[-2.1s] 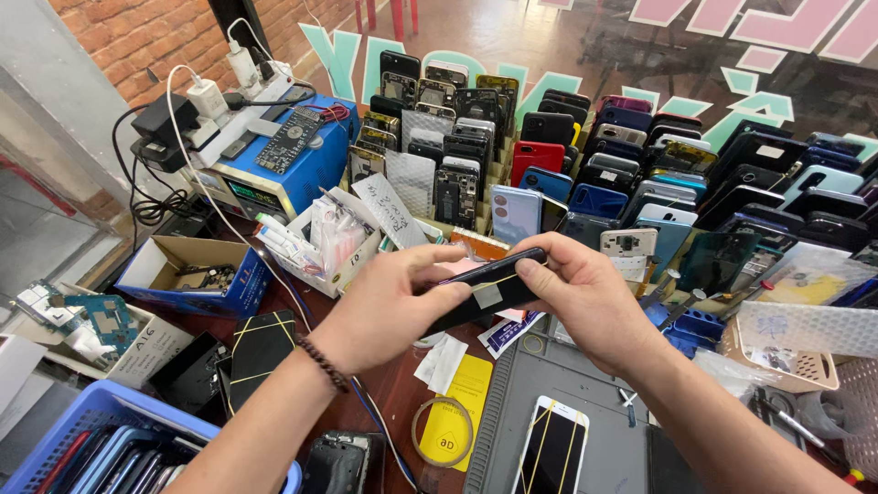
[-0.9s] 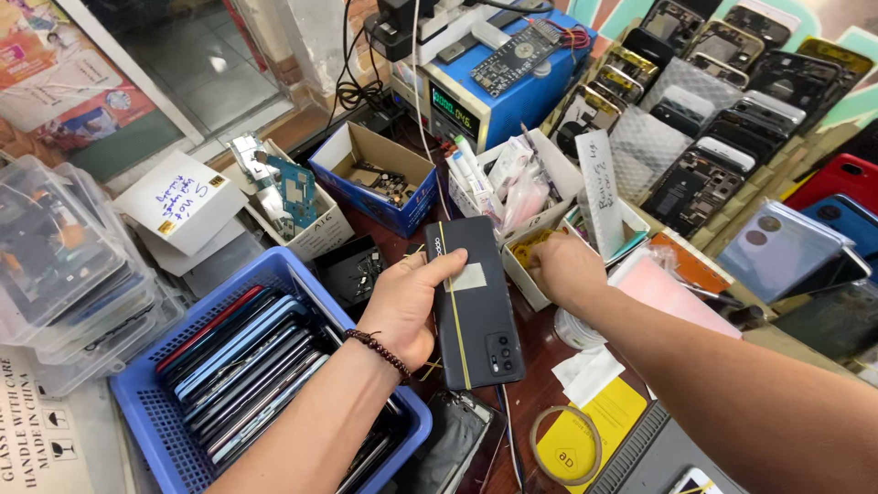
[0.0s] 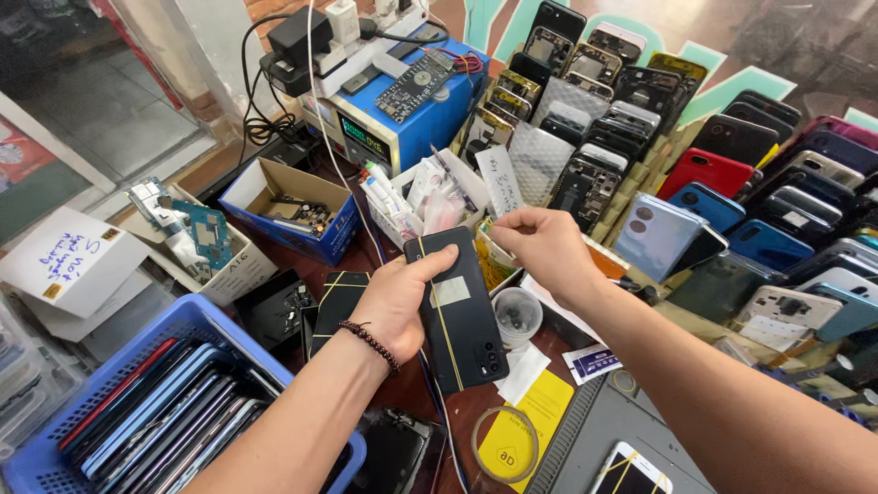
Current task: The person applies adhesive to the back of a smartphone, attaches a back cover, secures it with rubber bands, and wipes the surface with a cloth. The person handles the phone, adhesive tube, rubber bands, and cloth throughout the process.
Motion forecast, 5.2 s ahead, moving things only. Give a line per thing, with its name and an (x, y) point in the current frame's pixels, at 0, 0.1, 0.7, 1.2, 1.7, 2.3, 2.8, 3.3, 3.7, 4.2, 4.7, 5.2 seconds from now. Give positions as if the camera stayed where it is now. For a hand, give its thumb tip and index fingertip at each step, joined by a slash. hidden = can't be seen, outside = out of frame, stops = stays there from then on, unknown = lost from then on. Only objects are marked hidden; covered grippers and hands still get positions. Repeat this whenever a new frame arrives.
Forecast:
black smartphone: (457, 309) (473, 308) (527, 310) (451, 245) (413, 268) (394, 311) (408, 304) (514, 320) (730, 437) outside outside outside
single yellow rubber band: (486, 236) (483, 218) (533, 219) (476, 234) (421, 254) (405, 299) (419, 292) (527, 312) (750, 436) outside outside outside
bunch of yellow rubber bands: hidden hidden hidden hidden hidden hidden (464, 244) (568, 256) outside hidden hidden outside
left hand: (451, 250)/(460, 250) (465, 249)/(474, 243) (527, 230)/(542, 224) (405, 187)/(416, 179) (360, 230)/(375, 223) (363, 272)/(373, 267) (379, 263)/(393, 258) (496, 266)/(516, 270) (736, 370)/(763, 384) outside outside outside
right hand: (491, 231)/(489, 234) (497, 224)/(492, 228) (559, 230)/(558, 222) (540, 297)/(548, 295) (498, 292)/(500, 268) (466, 278)/(471, 266) (469, 248)/(474, 249) (571, 254)/(563, 261) (821, 390)/(803, 392) outside outside outside

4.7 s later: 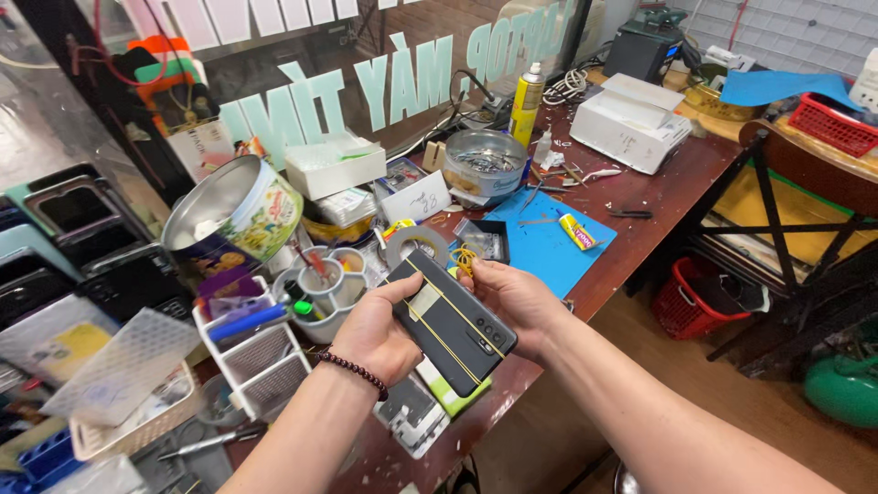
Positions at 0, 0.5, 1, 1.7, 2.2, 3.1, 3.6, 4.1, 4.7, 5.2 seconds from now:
black smartphone: (449, 321) (473, 234) (492, 193) (530, 155) (543, 113) (536, 121) (547, 95) (549, 108) (537, 109) (528, 108)
single yellow rubber band: (457, 310) (478, 226) (494, 185) (530, 149) (546, 107) (548, 97) (549, 90) (550, 108) (541, 111) (530, 109)
bunch of yellow rubber bands: (464, 257) (537, 203) (548, 206) (544, 198) stops
small white cloth: hidden (553, 157) (553, 157) (547, 154) (533, 68) (562, 59) (558, 69) (573, 42) (571, 50) (586, 57)
left hand: (417, 272)/(441, 270) (446, 202)/(457, 201) (464, 168)/(474, 168) (505, 136)/(510, 140) (525, 94)/(524, 96) (539, 109)/(532, 108) (535, 78)/(529, 75) (522, 87)/(524, 85) (512, 83)/(511, 82) (511, 82)/(507, 83)
right hand: (477, 260)/(466, 266) (545, 218)/(540, 222) (529, 219)/(534, 221) (544, 157)/(545, 158) (526, 69)/(522, 68) (548, 71)/(538, 66) (551, 81)/(541, 85) (563, 54)/(554, 59) (561, 76)/(559, 81) (567, 85)/(569, 91)

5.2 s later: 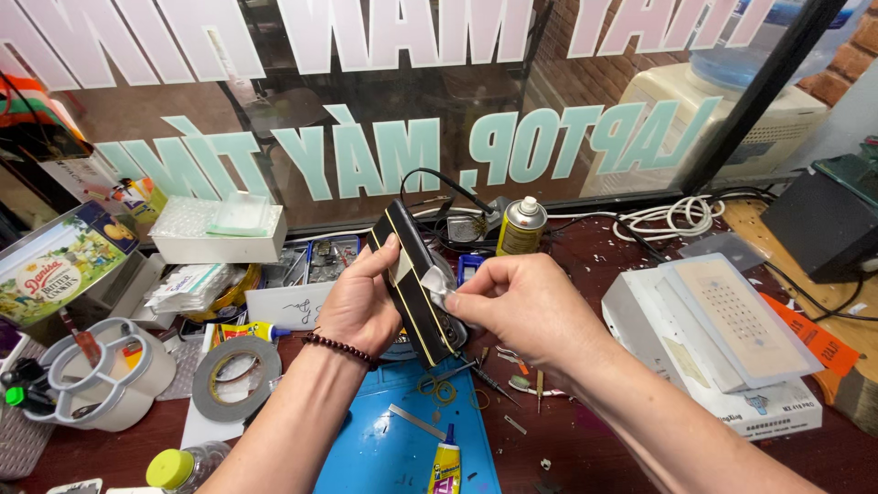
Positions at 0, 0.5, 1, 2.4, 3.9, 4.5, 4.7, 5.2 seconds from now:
black smartphone: (416, 283) (410, 278) (400, 272) (465, 278) (461, 296) (433, 297) (434, 299) (441, 299)
single yellow rubber band: (418, 285) (409, 278) (398, 283) hidden (447, 305) (417, 297) (415, 303) (427, 316)
small white cloth: (436, 284) (441, 321) (457, 351) (487, 296) (513, 270) (507, 259) (511, 283) (507, 306)
left hand: (397, 238)/(404, 232) (387, 233)/(399, 228) (377, 230)/(390, 222) (463, 262)/(474, 265) (434, 269)/(448, 255) (395, 242)/(469, 254) (412, 257)/(463, 266) (421, 259)/(457, 266)
right hand: (443, 295)/(454, 301) (448, 325)/(460, 331) (466, 346)/(472, 347) (460, 329)/(478, 283) (516, 261)/(517, 252) (519, 257)/(508, 249) (517, 271)/(502, 270) (505, 275)/(482, 270)

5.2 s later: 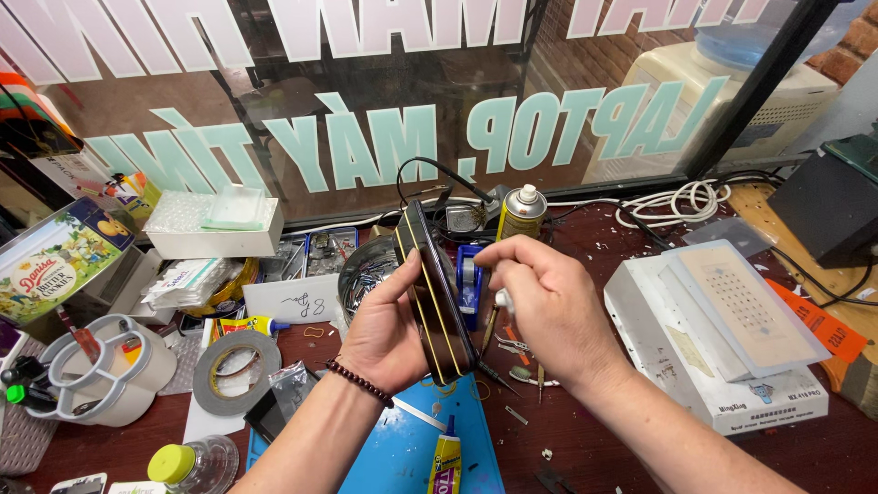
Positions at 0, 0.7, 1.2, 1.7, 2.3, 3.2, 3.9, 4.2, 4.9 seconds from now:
black smartphone: (436, 291) (437, 296) (454, 290) (453, 296) (467, 284) (461, 294) (457, 294) (454, 297) (461, 299)
single yellow rubber band: (423, 309) (428, 321) (437, 298) (434, 306) (447, 290) (443, 300) (436, 301) (435, 304) (443, 303)
small white cloth: (503, 298) (480, 304) (513, 298) (514, 304) hidden hidden (521, 306) (518, 308) (509, 324)
left hand: (415, 251)/(452, 257) (422, 257)/(452, 264) (411, 239)/(448, 240) (443, 258)/(457, 260) (407, 218)/(460, 226) (404, 231)/(456, 236) (396, 237)/(447, 237) (390, 237)/(440, 234) (382, 229)/(456, 238)
right hand: (500, 266)/(477, 261) (449, 297)/(453, 265) (483, 288)/(481, 256) (482, 298)/(478, 265) (499, 285)/(494, 255) (498, 298)/(491, 268) (486, 299)/(484, 263) (485, 304)/(481, 268) (496, 300)/(489, 272)

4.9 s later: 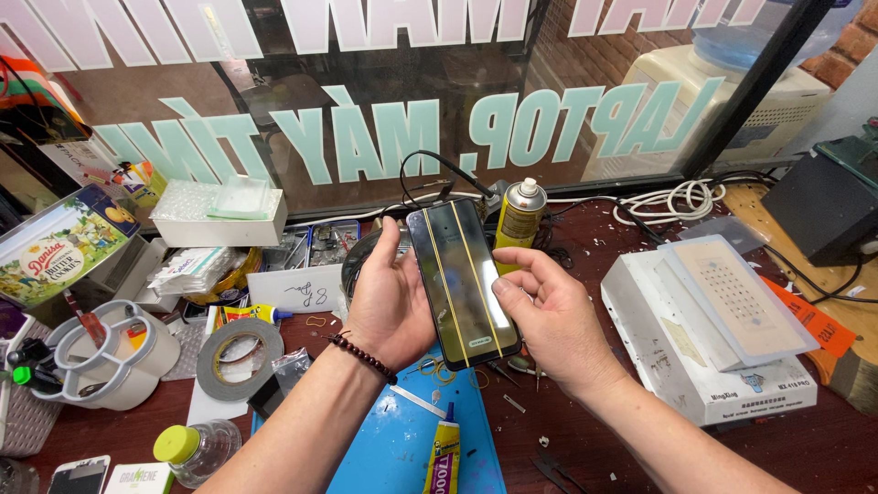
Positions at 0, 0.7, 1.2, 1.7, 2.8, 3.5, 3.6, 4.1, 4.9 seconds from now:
black smartphone: (464, 284) (451, 297) (433, 300) (428, 295) (451, 282) (400, 358) (416, 333) (432, 328) (411, 315)
single yellow rubber band: (446, 288) (435, 300) (420, 302) (414, 298) hidden hidden hidden hidden hidden
small white cloth: (510, 309) (502, 322) (527, 194) (524, 193) (409, 342) (399, 339) (443, 284) (457, 259) (541, 189)
left hand: (388, 215)/(460, 225) (390, 247)/(471, 256) (396, 250)/(460, 255) (401, 255)/(456, 252) (439, 259)/(455, 278) (447, 272)/(460, 293) (449, 273)/(462, 298) (452, 272)/(463, 292) (409, 275)/(426, 288)
right hand: (497, 286)/(491, 259) (501, 289)/(490, 281) (533, 183)/(534, 172) (525, 187)/(523, 180) (412, 315)/(409, 297) (412, 330)/(419, 314) (459, 268)/(464, 260) (455, 279)/(455, 275) (547, 179)/(545, 174)

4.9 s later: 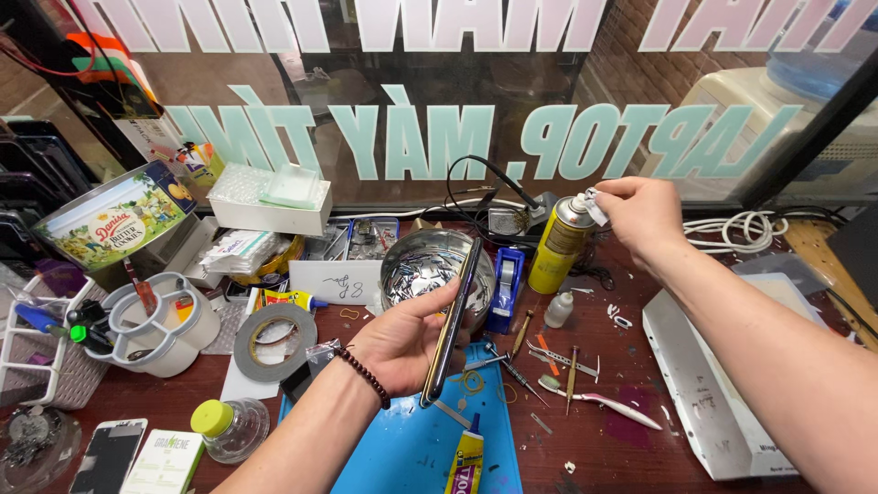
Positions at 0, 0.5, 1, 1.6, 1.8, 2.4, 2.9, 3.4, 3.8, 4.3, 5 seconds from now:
black smartphone: (451, 321) (447, 310) (458, 318) (470, 320) (472, 312) (463, 287) (464, 288) (451, 283) (450, 273) (487, 267) (473, 345)
single yellow rubber band: hidden hidden (456, 323) (475, 326) (477, 319) (472, 284) hidden hidden hidden hidden (492, 349)
small white cloth: (591, 206) (576, 202) (577, 201) (510, 257) (492, 302) (507, 336) (492, 299) (473, 298) (470, 301) (445, 328) (607, 374)
left hand: (453, 281)/(469, 296) (450, 274)/(473, 274) (466, 278)/(473, 276) (489, 283)/(493, 280) (491, 271)/(492, 274) (458, 258)/(471, 267) (467, 257)/(485, 261) (433, 236)/(459, 238) (425, 224)/(460, 241) (477, 242)/(496, 263) (486, 300)/(495, 310)
right hand: (599, 197)/(596, 191) (577, 200)/(576, 196) (574, 194)/(573, 190) (515, 256)/(511, 249) (504, 301)/(500, 297) (505, 310)/(498, 307) (510, 293)/(505, 279) (476, 300)/(469, 299) (466, 285)/(461, 280) (459, 313)/(459, 303) (611, 360)/(609, 359)

